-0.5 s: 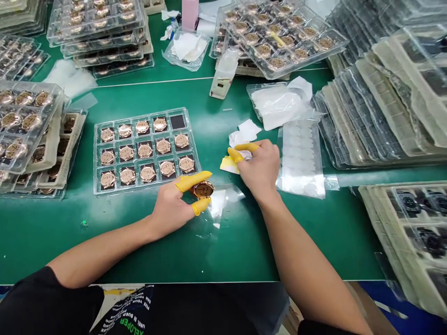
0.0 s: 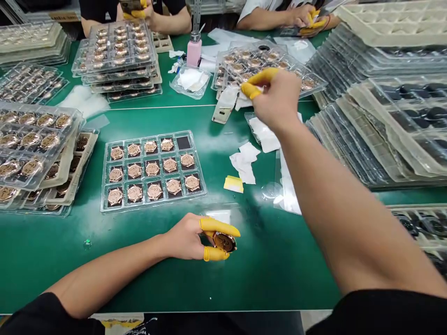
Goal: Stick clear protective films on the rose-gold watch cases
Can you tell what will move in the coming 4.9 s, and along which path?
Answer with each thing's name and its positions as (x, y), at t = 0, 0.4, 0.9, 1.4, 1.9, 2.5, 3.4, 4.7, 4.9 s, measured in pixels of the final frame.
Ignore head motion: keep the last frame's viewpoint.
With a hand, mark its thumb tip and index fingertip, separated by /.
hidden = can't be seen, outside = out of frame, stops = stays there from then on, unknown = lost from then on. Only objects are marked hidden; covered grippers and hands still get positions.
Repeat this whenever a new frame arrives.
rose-gold watch case: (224, 242) (219, 221) (213, 211) stops
small white wiping cloth: (243, 94) (233, 93) (244, 125) (230, 218) (230, 219) (211, 213) (220, 211) (250, 214) (256, 202)
left hand: (227, 257)/(238, 235) (225, 242)/(224, 217) (219, 229)/(218, 204) stops
right hand: (244, 90)/(245, 96) (233, 86)/(245, 98) (240, 124)/(241, 125) (220, 211)/(217, 210) (218, 212)/(215, 212) (221, 215)/(220, 214) (229, 210)/(226, 205) (249, 205)/(251, 201) (260, 206)/(256, 188)

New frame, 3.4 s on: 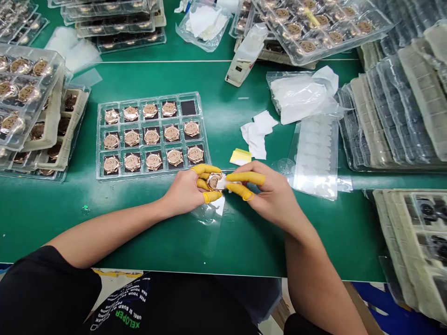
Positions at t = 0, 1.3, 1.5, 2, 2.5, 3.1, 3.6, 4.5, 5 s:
small white wiping cloth: (222, 183) (253, 188) (262, 177) (255, 179) (227, 186) (220, 189) (229, 190) (243, 186) (269, 171)
right hand: (233, 183)/(229, 177) (254, 179)/(257, 176) (266, 181)/(265, 162) (258, 177)/(264, 172) (228, 189)/(220, 189) (224, 184)/(224, 185) (222, 185)/(222, 187) (226, 180)/(223, 182) (253, 167)/(252, 157)

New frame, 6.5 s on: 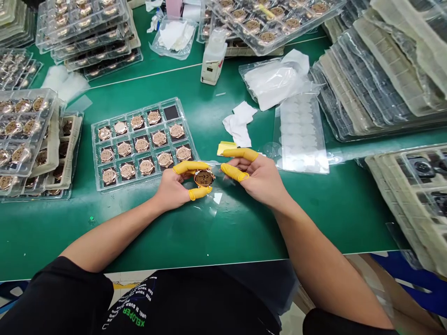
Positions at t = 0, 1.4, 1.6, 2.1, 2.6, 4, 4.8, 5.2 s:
clear plastic film sheet: (217, 186) (217, 176) (215, 179) (218, 178) (218, 178) (215, 181) (218, 179) (206, 200)
right hand: (219, 169)/(223, 158) (216, 162)/(222, 161) (205, 174)/(210, 173) (216, 159)/(220, 164) (213, 167)/(216, 168) (202, 171)/(210, 174) (221, 153)/(230, 160) (196, 183)/(207, 174)

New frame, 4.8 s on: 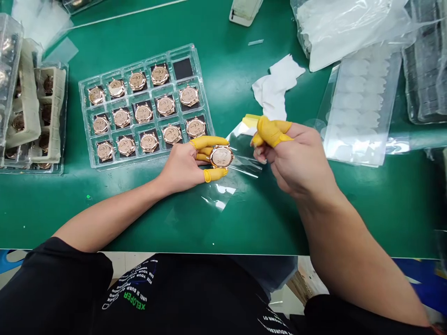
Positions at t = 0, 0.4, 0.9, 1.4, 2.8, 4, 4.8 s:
rose-gold watch case: (221, 156) (221, 157) (221, 158) (219, 157) (217, 152) stops
clear plastic film sheet: (236, 163) (210, 181) stops
left hand: (227, 176)/(227, 145) (226, 177)/(227, 147) (226, 179)/(227, 148) (226, 178)/(227, 146) (223, 171)/(218, 143) (226, 171)/(215, 140) (226, 171)/(215, 140)
right hand: (248, 127)/(257, 139) (209, 167)/(222, 156) (223, 138)/(231, 161) (219, 168)/(224, 159) (235, 153)/(235, 144) (301, 171)/(310, 153) (310, 160)/(326, 145)

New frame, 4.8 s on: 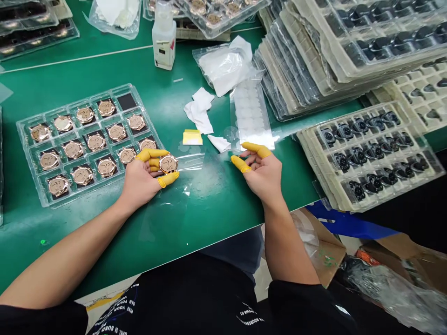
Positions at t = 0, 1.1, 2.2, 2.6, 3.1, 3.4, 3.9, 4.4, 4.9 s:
rose-gold watch case: (168, 164) (168, 167) (168, 109) (132, 106) (127, 104) (123, 103) stops
rose-gold watch case: (106, 108) (106, 108) (106, 108) (106, 108) (107, 113) (149, 143) (178, 169) (172, 161) (167, 160)
small white wiping cloth: (219, 143) (174, 165) (197, 148) stops
left hand: (180, 178)/(167, 156) (180, 182)/(171, 159) (184, 179)/(175, 152) (178, 179)/(180, 160) (176, 179)/(179, 164) (181, 176)/(175, 156) (176, 171)/(181, 161) (180, 176)/(174, 155) (179, 174)/(169, 152)
right hand: (235, 157)/(241, 145) (184, 154)/(186, 158) (157, 115)/(161, 107) (127, 106)/(126, 100) (112, 116)/(106, 107) (133, 141)/(147, 118) (174, 178)/(179, 148) (168, 168)/(175, 147) (207, 129)/(211, 125)

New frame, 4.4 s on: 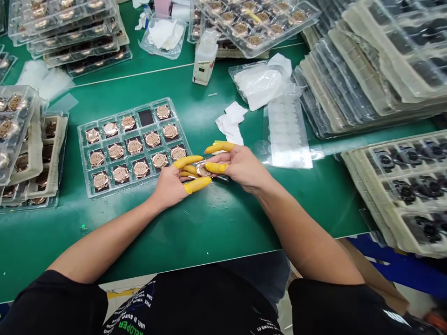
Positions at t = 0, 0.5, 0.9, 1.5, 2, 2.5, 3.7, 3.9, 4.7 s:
rose-gold watch case: (204, 168) (198, 166) (196, 167) (197, 168) (198, 169) (198, 172) (200, 174) (202, 184) (198, 176)
small white wiping cloth: (229, 158) (229, 158) (237, 154) (218, 148) (199, 171) (196, 170) hidden hidden hidden
left hand: (210, 183)/(203, 162) (208, 181)/(199, 159) (209, 182)/(197, 159) (210, 181)/(195, 158) (208, 186)/(202, 162) (208, 185)/(203, 163) (205, 186)/(201, 165) (206, 193)/(203, 174) (206, 188)/(197, 165)
right hand: (200, 174)/(207, 155) (240, 141)/(244, 136) (238, 152)/(235, 149) (214, 149)/(212, 147) (206, 168)/(202, 169) (206, 167)/(202, 169) (220, 160)/(220, 145) (225, 165)/(226, 149) (215, 161)/(220, 134)

